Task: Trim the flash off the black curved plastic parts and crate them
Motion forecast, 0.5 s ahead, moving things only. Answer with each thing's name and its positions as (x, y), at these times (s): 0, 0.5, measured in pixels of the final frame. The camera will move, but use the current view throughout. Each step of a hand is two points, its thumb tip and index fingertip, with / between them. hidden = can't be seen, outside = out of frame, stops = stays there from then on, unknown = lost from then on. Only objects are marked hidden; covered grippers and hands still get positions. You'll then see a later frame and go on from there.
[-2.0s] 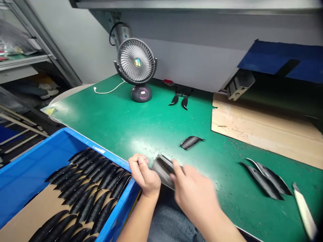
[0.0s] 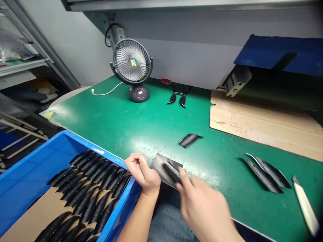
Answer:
black curved plastic part: (173, 173) (178, 159)
right hand: (184, 190)/(182, 174) (192, 172)/(190, 156)

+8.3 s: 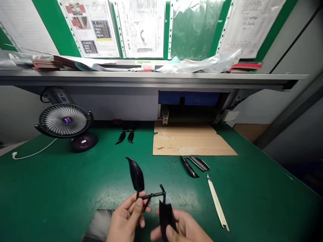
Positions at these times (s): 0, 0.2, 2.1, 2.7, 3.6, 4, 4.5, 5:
black curved plastic part: (167, 218) (177, 230) hidden (168, 189) (168, 189) (168, 189) (168, 189) (171, 188)
black curved plastic part: (136, 175) (144, 180) hidden (136, 210) (134, 215) (134, 213) (141, 215) (146, 190)
cream-handled trimming knife: (217, 202) (217, 202) hidden (208, 188) (158, 238) (158, 229) (167, 234) (193, 200)
black plastic sprue: (153, 196) (163, 205) hidden hidden hidden hidden hidden hidden
left hand: (146, 199)/(145, 195) (155, 205)/(155, 203) outside/(21, 236) (130, 187)/(139, 187) (125, 189)/(131, 198) (124, 191)/(131, 199) (129, 190)/(135, 197) (152, 178)/(150, 174)
right hand: (172, 216)/(161, 212) outside/(166, 233) unknown

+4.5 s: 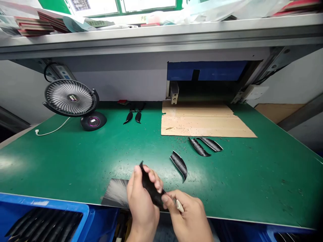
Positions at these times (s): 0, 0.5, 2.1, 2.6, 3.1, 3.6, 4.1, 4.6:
black curved plastic part: (199, 148) (199, 148) (199, 148) (199, 148) (181, 164) (147, 174) (147, 193) (145, 195)
black curved plastic part: (179, 165) (181, 165) (142, 187) (137, 171) (148, 162) stops
black curved plastic part: (152, 188) (155, 165) (157, 167) stops
cream-handled trimming knife: (178, 204) (205, 177) hidden (189, 198) (205, 172) (190, 210) (171, 203) (170, 195)
left hand: (138, 163)/(145, 171) (162, 154)/(160, 150) (128, 161)/(136, 169) (130, 155)/(132, 157) (153, 154)/(157, 153) (144, 160)/(137, 159) (129, 171)/(128, 193) (128, 174)/(128, 198)
right hand: (169, 195)/(167, 205) (202, 176)/(192, 173) unknown

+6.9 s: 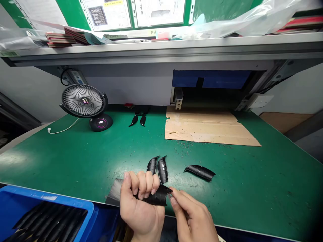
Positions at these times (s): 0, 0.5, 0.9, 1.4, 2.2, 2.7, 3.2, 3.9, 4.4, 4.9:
black curved plastic part: (155, 195) (154, 188) (192, 177) (196, 173) stops
black curved plastic part: (163, 169) (163, 169) (163, 169) (168, 166) (80, 207) (88, 202) (101, 205) (105, 191) (111, 196) (156, 175)
cream-handled trimming knife: (174, 198) (188, 203) (215, 187) (235, 178) (237, 187) stops
left hand: (129, 172)/(135, 195) (137, 165)/(138, 183) (149, 182)/(142, 169) (163, 174)/(171, 172) (87, 189)/(93, 182) (83, 198)/(88, 192) (88, 193)/(96, 188) (87, 196)/(93, 188) (91, 192)/(96, 186) (137, 159)/(140, 159)
right hand: (173, 200)/(163, 188) (173, 196)/(172, 184) (209, 181)/(208, 183) (232, 177)/(236, 169) (133, 203)/(121, 190) (126, 202)/(123, 188) (128, 202)/(127, 185) (137, 200)/(129, 185) (130, 199)/(129, 182) (174, 181)/(167, 171)

